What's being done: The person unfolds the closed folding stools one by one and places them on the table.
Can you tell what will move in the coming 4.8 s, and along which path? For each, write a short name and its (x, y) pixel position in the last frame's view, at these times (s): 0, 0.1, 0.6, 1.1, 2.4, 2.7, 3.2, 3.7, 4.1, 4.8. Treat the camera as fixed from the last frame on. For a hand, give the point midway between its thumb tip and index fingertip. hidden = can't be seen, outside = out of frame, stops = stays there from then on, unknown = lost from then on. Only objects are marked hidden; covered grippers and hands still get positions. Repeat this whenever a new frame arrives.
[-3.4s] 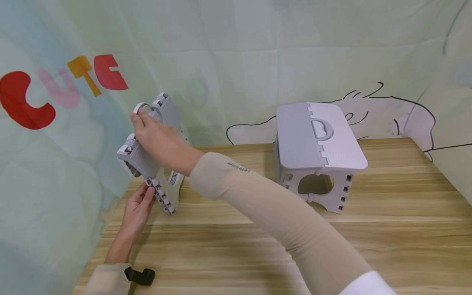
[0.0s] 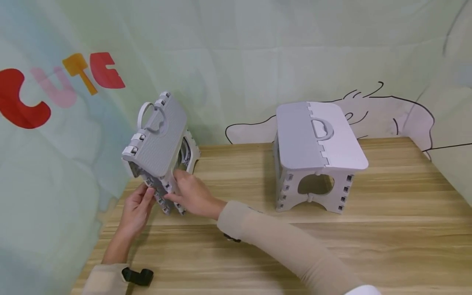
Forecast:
grey and white folding stool: (162, 152) (162, 153) (164, 153) (167, 154) (173, 156) (175, 156) (177, 158) (178, 158) stops
right hand: (161, 186) (161, 187) (166, 188) (171, 188) (181, 189) (183, 189) (188, 189) (190, 190) stops

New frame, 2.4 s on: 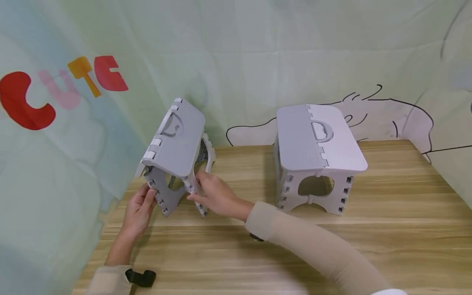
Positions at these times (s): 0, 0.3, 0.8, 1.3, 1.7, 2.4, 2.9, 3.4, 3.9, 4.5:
left hand: (149, 184) (148, 184) (148, 184) (148, 185) (149, 185) (149, 185) (148, 186) (148, 187) (148, 187) (135, 179)
right hand: (183, 189) (185, 190) (190, 190) (193, 191) (195, 191) (196, 191) (198, 192) (199, 192) (199, 191) (200, 176)

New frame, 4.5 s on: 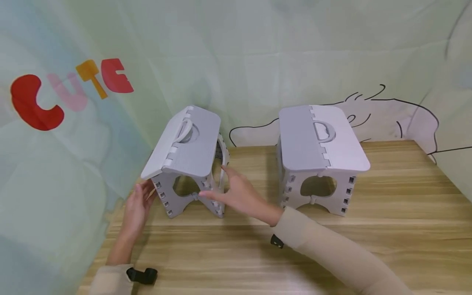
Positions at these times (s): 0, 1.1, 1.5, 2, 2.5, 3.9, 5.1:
left hand: (140, 178) (148, 145) (159, 138) (164, 136) (165, 136) (167, 139) (170, 141)
right hand: (204, 176) (193, 137) (183, 134) stops

